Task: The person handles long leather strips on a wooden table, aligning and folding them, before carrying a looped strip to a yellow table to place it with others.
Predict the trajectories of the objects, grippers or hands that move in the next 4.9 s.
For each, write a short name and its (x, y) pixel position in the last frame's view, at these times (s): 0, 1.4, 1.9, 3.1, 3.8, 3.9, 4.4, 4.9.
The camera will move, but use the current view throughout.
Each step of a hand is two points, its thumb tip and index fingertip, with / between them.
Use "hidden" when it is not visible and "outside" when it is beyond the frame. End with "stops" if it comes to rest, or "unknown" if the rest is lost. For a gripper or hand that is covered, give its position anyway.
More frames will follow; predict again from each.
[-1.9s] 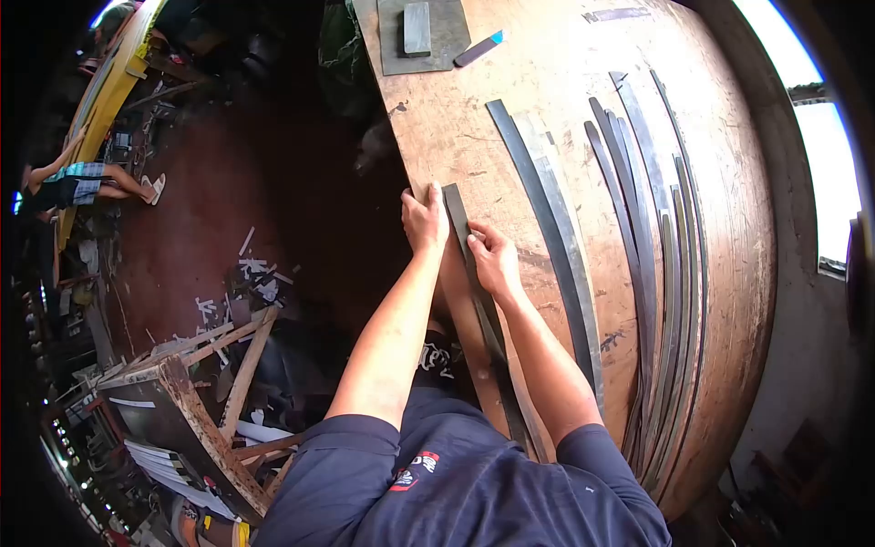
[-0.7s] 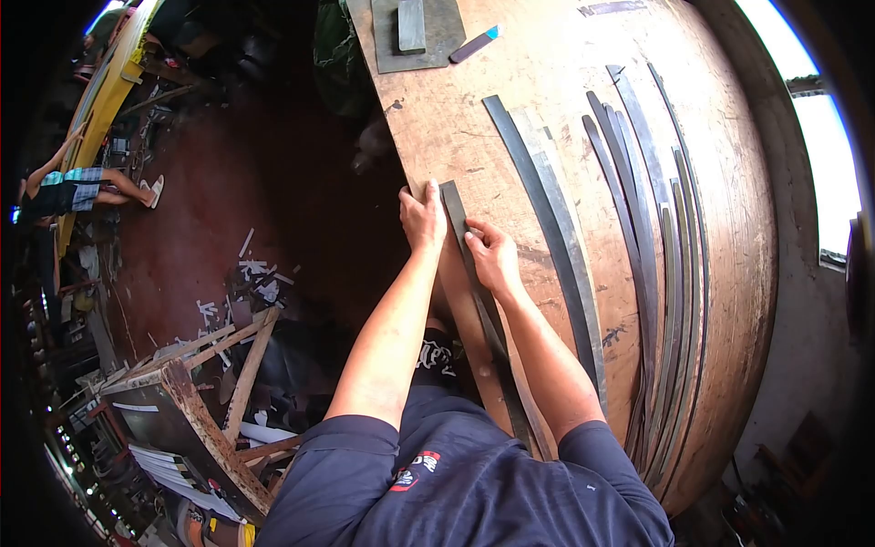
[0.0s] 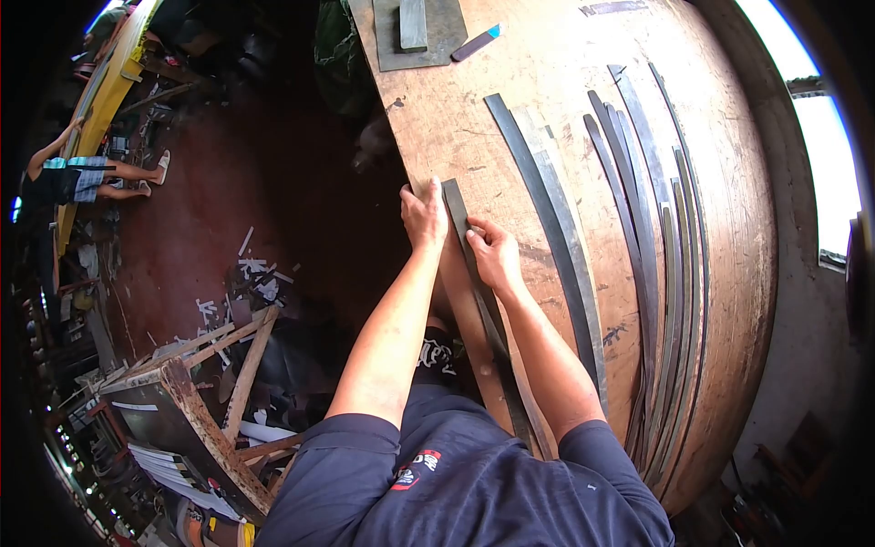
dark olive leather strip: (488, 315) (490, 317) (490, 318) (498, 342) (496, 344) (496, 346) (495, 345) (491, 323)
left hand: (431, 177)/(412, 186) (452, 184)/(412, 185) unknown

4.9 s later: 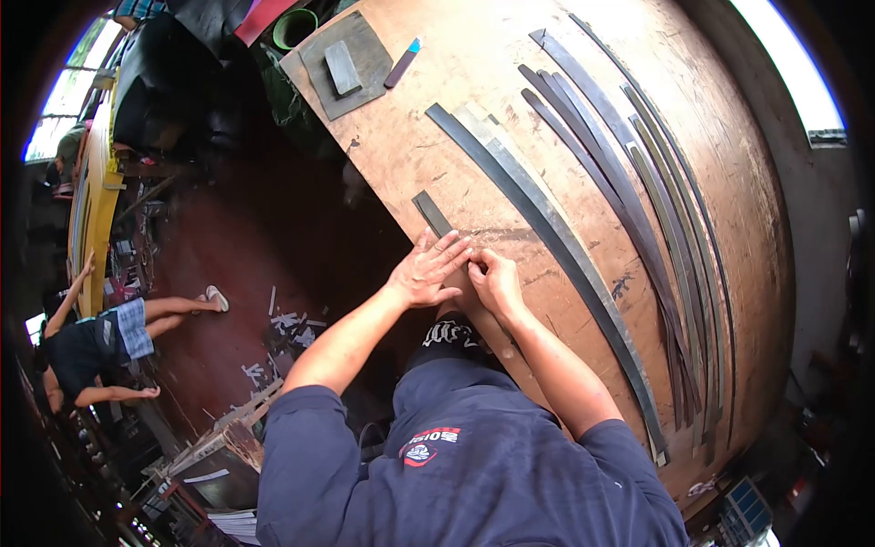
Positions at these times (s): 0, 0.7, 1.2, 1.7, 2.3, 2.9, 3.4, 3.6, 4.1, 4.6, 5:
dark olive leather strip: (495, 309) (504, 321) (503, 318) (504, 319) (502, 319) (501, 309) (516, 332) stops
left hand: (456, 293)/(468, 249) (446, 220)/(420, 191) (444, 218)/(420, 188) unknown
right hand: (473, 263)/(473, 260) (490, 305)/(493, 278) (493, 306)/(493, 287) (494, 305)/(493, 288) (493, 305)/(495, 288) (494, 306)/(495, 289) (525, 345)/(526, 322) (525, 346)/(525, 329) stops

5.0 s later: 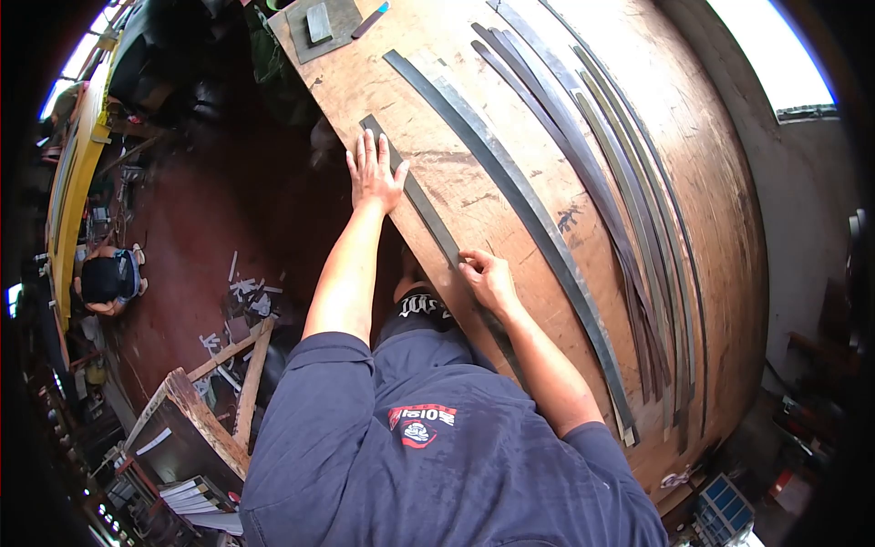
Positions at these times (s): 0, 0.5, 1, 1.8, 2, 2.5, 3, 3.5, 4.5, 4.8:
dark olive leather strip: (454, 258) (448, 247) (447, 241) (470, 284) (466, 276) (464, 273) (464, 272) (464, 271) (460, 265) (475, 288)
brown leather strip with tan underside: hidden (565, 400) (554, 379) hidden hidden hidden hidden hidden (580, 424) hidden
right hand: (463, 266)/(463, 255) (462, 268)/(462, 257) (462, 265)/(463, 256) (489, 319)/(488, 296) (491, 320)/(489, 301) (490, 321)/(489, 302) (490, 320)/(489, 303) (489, 318)/(490, 302) (490, 320)/(492, 303) (502, 343)/(508, 315)

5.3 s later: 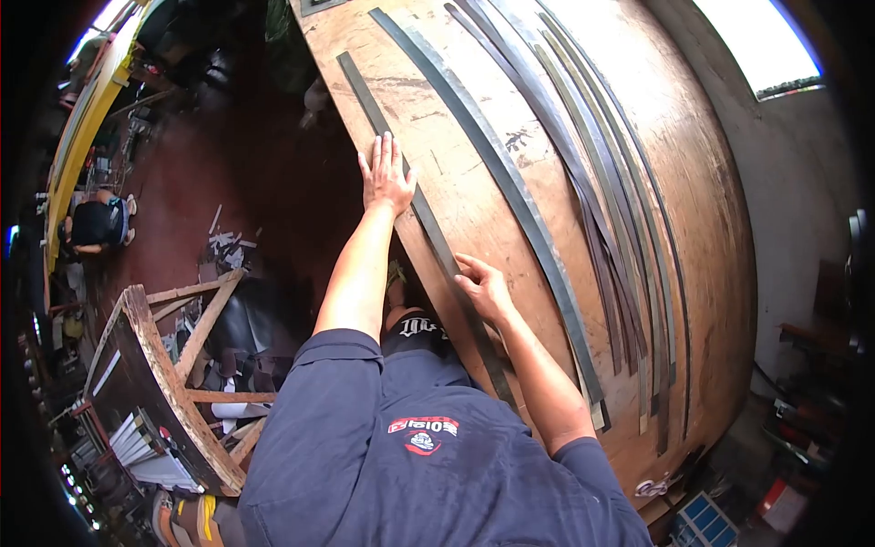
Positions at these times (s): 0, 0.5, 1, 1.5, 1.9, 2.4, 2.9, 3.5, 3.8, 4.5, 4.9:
dark olive leather strip: (417, 201) (417, 200) (418, 199) (417, 199) (417, 200) (410, 179) (405, 172) (414, 191) (419, 200) stops
brown leather strip with tan underside: hidden hidden hidden hidden hidden (537, 385) (523, 364) (534, 386) (528, 384) (516, 379) (516, 378)
right hand: (456, 278)/(457, 258) (456, 277)/(455, 260) (455, 278)/(455, 261) (453, 277)/(454, 261) (453, 277)/(455, 261) (453, 276)/(455, 260) (455, 278)/(457, 261) (453, 283)/(458, 259) (474, 317)/(479, 291) (475, 322)/(473, 301) (474, 323)/(473, 302)

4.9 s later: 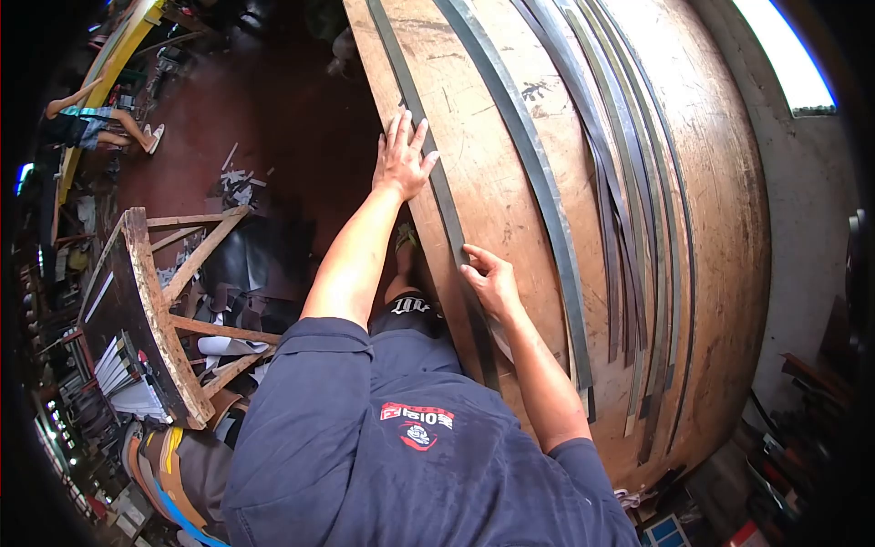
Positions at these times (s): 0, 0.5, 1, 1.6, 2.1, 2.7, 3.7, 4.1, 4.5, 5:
dark olive leather strip: (425, 135) (425, 136) (426, 141) (421, 122) (428, 147) (433, 162) stops
brown leather strip with tan underside: (499, 339) (498, 337) (509, 351) (525, 370) (515, 370) (504, 369) hidden hidden hidden (535, 397)
right hand: (463, 270)/(465, 248) (462, 268)/(466, 248) (463, 268)/(467, 249) (464, 267)/(469, 247) (460, 277)/(469, 250) (472, 315)/(477, 292) (478, 310)/(482, 291) stops

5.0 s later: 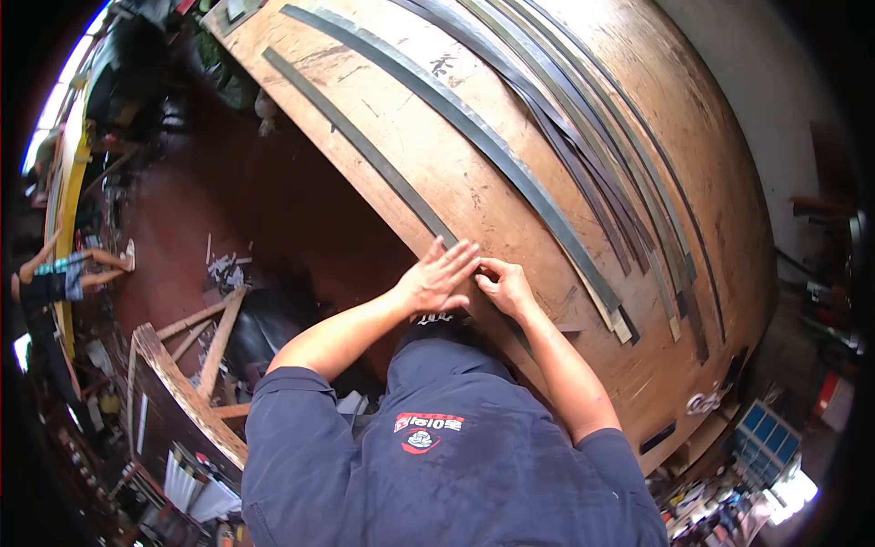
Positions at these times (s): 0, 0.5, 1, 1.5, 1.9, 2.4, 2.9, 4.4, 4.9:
dark olive leather strip: (381, 167) (370, 149) (401, 187) (400, 187) (402, 187) (403, 189) (403, 189) (378, 158) (410, 197)
left hand: (465, 303)/(475, 257) (393, 216)/(405, 170) (452, 229)/(421, 202) stops
right hand: (478, 277)/(476, 261) (480, 278)/(477, 261) (483, 293)/(482, 265) (505, 323)/(499, 297) (507, 318)/(502, 297) (507, 316)/(501, 298) (506, 315)/(500, 298) (506, 316)/(502, 297) (513, 328)/(513, 299)

